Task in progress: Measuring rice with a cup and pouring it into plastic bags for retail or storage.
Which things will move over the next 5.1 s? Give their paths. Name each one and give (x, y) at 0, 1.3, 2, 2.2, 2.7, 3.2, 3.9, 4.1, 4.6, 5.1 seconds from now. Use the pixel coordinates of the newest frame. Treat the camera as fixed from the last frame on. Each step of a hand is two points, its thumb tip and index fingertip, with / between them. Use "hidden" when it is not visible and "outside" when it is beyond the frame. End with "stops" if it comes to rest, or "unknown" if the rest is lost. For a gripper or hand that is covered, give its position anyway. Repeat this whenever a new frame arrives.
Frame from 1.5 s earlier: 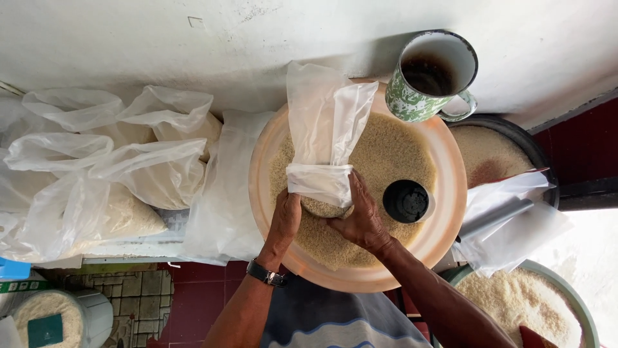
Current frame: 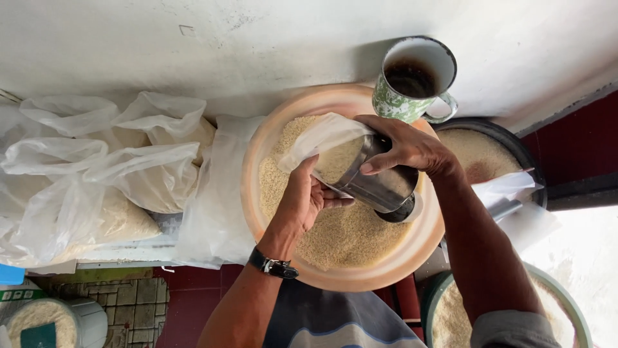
metal measuring cup: (379, 177) (345, 144) (357, 133) (345, 136) (333, 133) (327, 120) (327, 123) (331, 118) (333, 104) (332, 95)
clear plastic bag: (323, 150) (309, 139) (320, 144) (312, 144) (309, 151) (303, 150) (310, 154) (307, 147) stops
left hand: (317, 151)/(344, 167) (295, 138)/(317, 158) (333, 171)/(345, 159) (315, 159)/(329, 160) (286, 144)/(280, 139) (285, 136)/(276, 131) (289, 130)/(284, 123) (287, 131)/(278, 121) (282, 128)/(280, 126) (276, 132)/(275, 121)
right hand: (359, 175)/(346, 122) (326, 142)/(358, 128) (337, 137)/(374, 134) (321, 138)/(355, 131) (308, 140)/(353, 130) (302, 131)/(351, 114) (299, 134)/(345, 116) (304, 131)/(352, 115) (310, 122)/(358, 88) (307, 119)/(352, 80)

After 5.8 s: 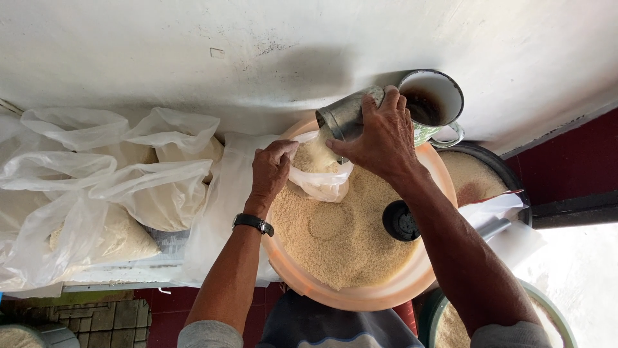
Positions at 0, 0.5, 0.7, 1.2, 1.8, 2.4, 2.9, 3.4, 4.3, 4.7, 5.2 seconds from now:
metal measuring cup: (349, 117) (340, 114) (342, 114) (344, 115) (332, 119) (337, 113) (329, 113) (331, 105) (319, 112) (345, 121) (332, 238)
left hand: (287, 153)/(299, 145) (287, 162)/(300, 146) (289, 163)/(301, 147) (287, 182)/(295, 150) (287, 175)/(298, 154) (283, 172)/(291, 144) (283, 171)/(296, 152) (283, 169)/(293, 146) (283, 168)/(290, 148) (282, 167)/(285, 145) (282, 170)/(279, 153)
right hand: (325, 145)/(364, 103) (325, 152)/(353, 101) (327, 151)/(356, 99) (328, 150)/(359, 100) (319, 157)/(344, 105) (323, 152)/(348, 100) (318, 154)/(339, 100) (321, 149)/(343, 93) (321, 159)/(325, 103) (331, 175)/(355, 122) (340, 213)/(342, 203)

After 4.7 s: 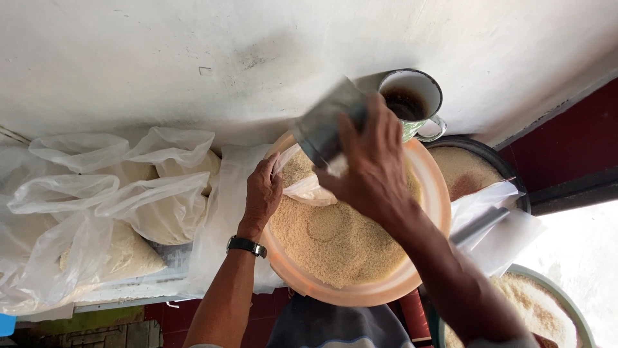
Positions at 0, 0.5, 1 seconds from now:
metal measuring cup: (330, 123) (331, 238) (331, 238)
left hand: (277, 173)/(279, 152) (277, 177)/(274, 161) (280, 178)/(276, 177)
right hand: (320, 174)/(337, 122) (335, 211)/(337, 203) (338, 160)/(339, 165)

